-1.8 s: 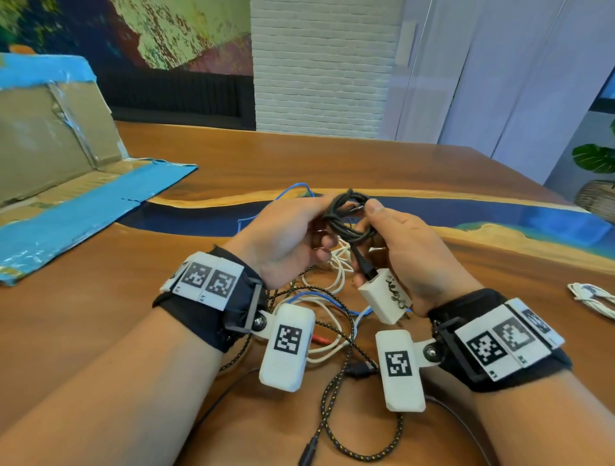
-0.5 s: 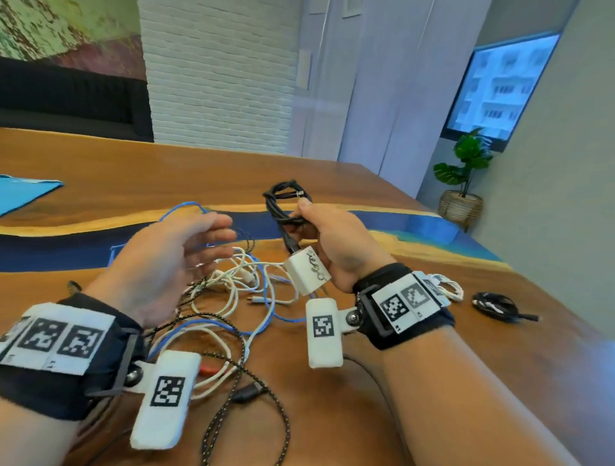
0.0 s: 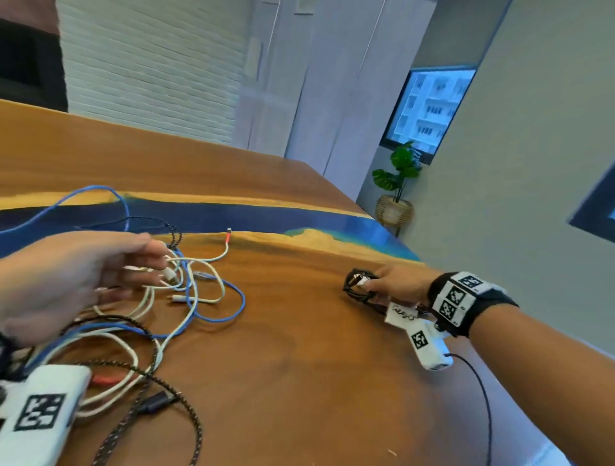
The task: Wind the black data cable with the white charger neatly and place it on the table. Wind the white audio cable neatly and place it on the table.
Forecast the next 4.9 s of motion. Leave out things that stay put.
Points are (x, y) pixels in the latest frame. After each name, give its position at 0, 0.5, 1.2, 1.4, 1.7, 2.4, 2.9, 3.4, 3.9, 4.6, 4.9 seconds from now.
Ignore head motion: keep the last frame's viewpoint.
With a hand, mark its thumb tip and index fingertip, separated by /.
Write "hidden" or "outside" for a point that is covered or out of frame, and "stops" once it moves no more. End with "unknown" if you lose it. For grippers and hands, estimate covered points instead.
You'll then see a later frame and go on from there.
off-white audio cable: (171, 277) (171, 277) (132, 273) (143, 203) (170, 180) (141, 225) (175, 264) (193, 210) (86, 175) (166, 268) (121, 278)
right hand: (359, 282)/(371, 299) (373, 276)/(387, 283) (147, 294)/(132, 299) (152, 182)/(144, 184) (200, 181)/(193, 180) (179, 233)/(177, 196) (184, 220)/(171, 246) (225, 199)/(197, 206) (163, 256)/(153, 241) (204, 198)/(159, 234) (154, 234)/(129, 234)

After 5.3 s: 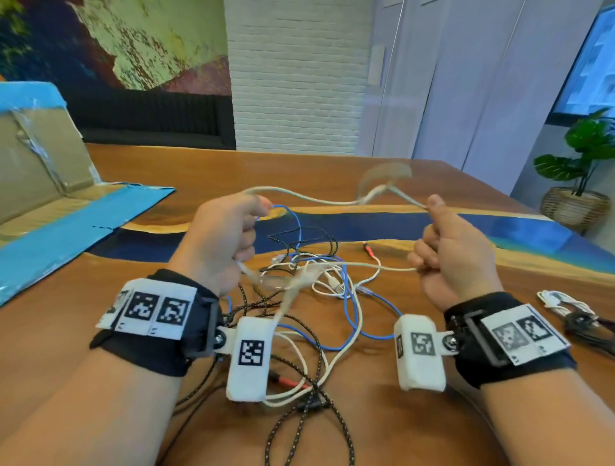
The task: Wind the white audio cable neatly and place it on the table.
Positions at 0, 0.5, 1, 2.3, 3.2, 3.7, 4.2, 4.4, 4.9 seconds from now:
off-white audio cable: (332, 202) (321, 225) (358, 205) (332, 223) (311, 219) (325, 245) (297, 230) (314, 245) (337, 259)
left hand: (263, 210)/(269, 208) (281, 208)/(304, 223) (319, 229)/(317, 259) (316, 206)/(352, 213) (301, 191)/(337, 190) (328, 219)/(337, 272) (292, 202)/(314, 201) (317, 227)/(332, 247) (330, 218)/(319, 254)
right hand: (433, 200)/(442, 224) (397, 221)/(408, 196) (397, 205)/(383, 206) (361, 234)/(347, 239) (342, 253)/(323, 246) (354, 233)/(349, 246) (316, 281)/(304, 296) (323, 265)/(323, 283) (348, 233)/(341, 228)

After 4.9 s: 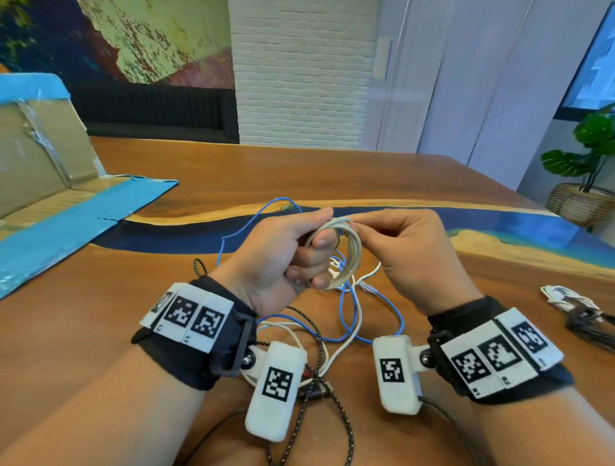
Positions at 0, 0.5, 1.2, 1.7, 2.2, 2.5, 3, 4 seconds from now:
off-white audio cable: (338, 250) (327, 237) (330, 245) (327, 262) (335, 239) (333, 228) (328, 230) (323, 227)
left hand: (332, 208)/(320, 245) (314, 198)/(319, 235) (322, 212)/(342, 216) (338, 228)/(338, 257) (323, 195)/(328, 227) (315, 194)/(327, 217) (321, 199)/(331, 223) (309, 219)/(335, 198)
right hand: (349, 224)/(343, 219) (335, 237)/(321, 233) (341, 245)/(347, 219) (366, 219)/(360, 201) (356, 226)/(346, 219) (350, 224)/(338, 213) (342, 227)/(346, 203) (346, 222)/(350, 207)

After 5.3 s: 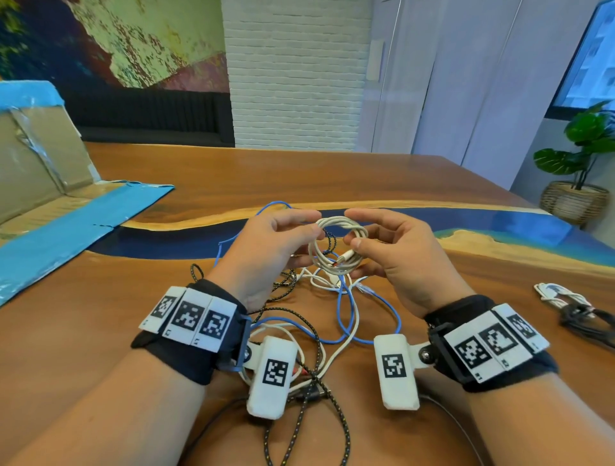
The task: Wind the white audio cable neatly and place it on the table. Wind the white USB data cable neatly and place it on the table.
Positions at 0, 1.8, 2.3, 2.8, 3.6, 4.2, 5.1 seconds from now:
off-white audio cable: (337, 245) outside stops
white USB cable: (327, 280) (327, 280) (327, 280) (317, 274) (308, 200) (348, 225) (324, 243)
left hand: (316, 227)/(321, 216) (305, 224)/(314, 229) (304, 226)/(312, 234) (306, 235)/(317, 238) (278, 189)/(300, 196) (321, 226)/(322, 220) (314, 236)/(325, 223)
right hand: (351, 242)/(346, 214) (603, 319)/(584, 311) (327, 267)/(322, 274) (333, 278)/(343, 279) (338, 223)/(327, 220) (412, 190)/(381, 201) (347, 240)/(342, 236)

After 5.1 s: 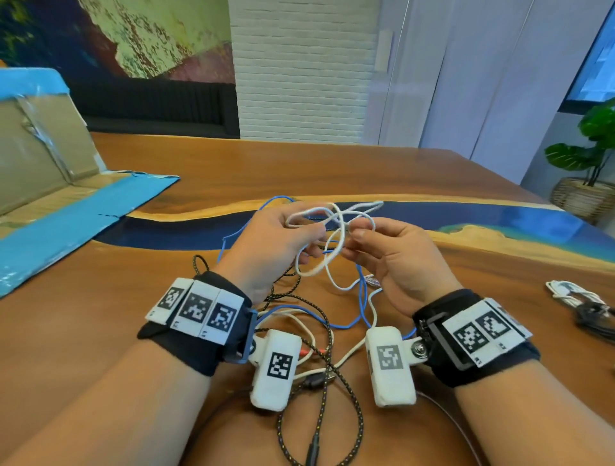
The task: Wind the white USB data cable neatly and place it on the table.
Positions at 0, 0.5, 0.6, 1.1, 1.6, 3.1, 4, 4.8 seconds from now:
white USB cable: (332, 235) (334, 237) (341, 226) (334, 231) (337, 225) (354, 199) (348, 219) (344, 243)
left hand: (321, 228)/(333, 215) (314, 205)/(329, 232) (308, 198)/(314, 230) (290, 196)/(295, 219) (310, 196)/(331, 227) (299, 191)/(297, 219) (323, 205)/(340, 229) (338, 209)/(350, 250)
right hand: (355, 232)/(350, 228) (365, 222)/(365, 222) (371, 218)/(368, 220) (390, 215)/(385, 212) (381, 214)/(359, 203) (406, 199)/(387, 198) (375, 206)/(373, 218) (361, 226)/(363, 233)

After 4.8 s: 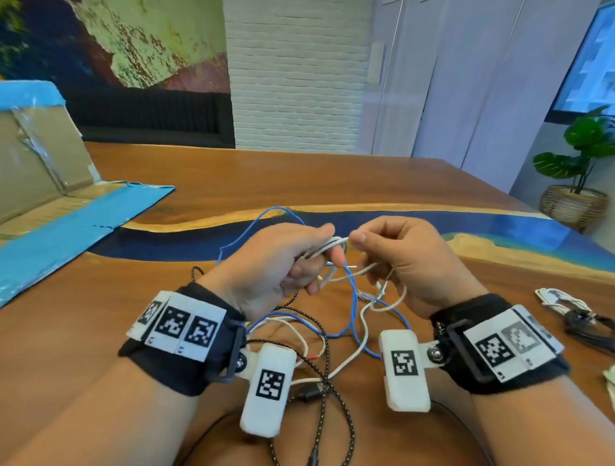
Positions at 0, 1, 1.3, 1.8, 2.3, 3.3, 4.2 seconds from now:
white USB cable: (338, 255) (316, 224) (285, 203) (327, 251) (321, 242) (302, 236) (320, 228)
left hand: (332, 222)/(344, 262) (285, 194)/(293, 209) (267, 170)/(305, 164) (321, 231)/(334, 262) (307, 200)/(309, 236) (302, 211)/(322, 214) (300, 192)/(314, 210)
right hand: (354, 238)/(357, 245) (376, 211)/(369, 237) (345, 240)/(330, 254) (341, 250)/(345, 268) (357, 238)/(344, 243) (314, 281)/(320, 299) (329, 256)/(326, 253)

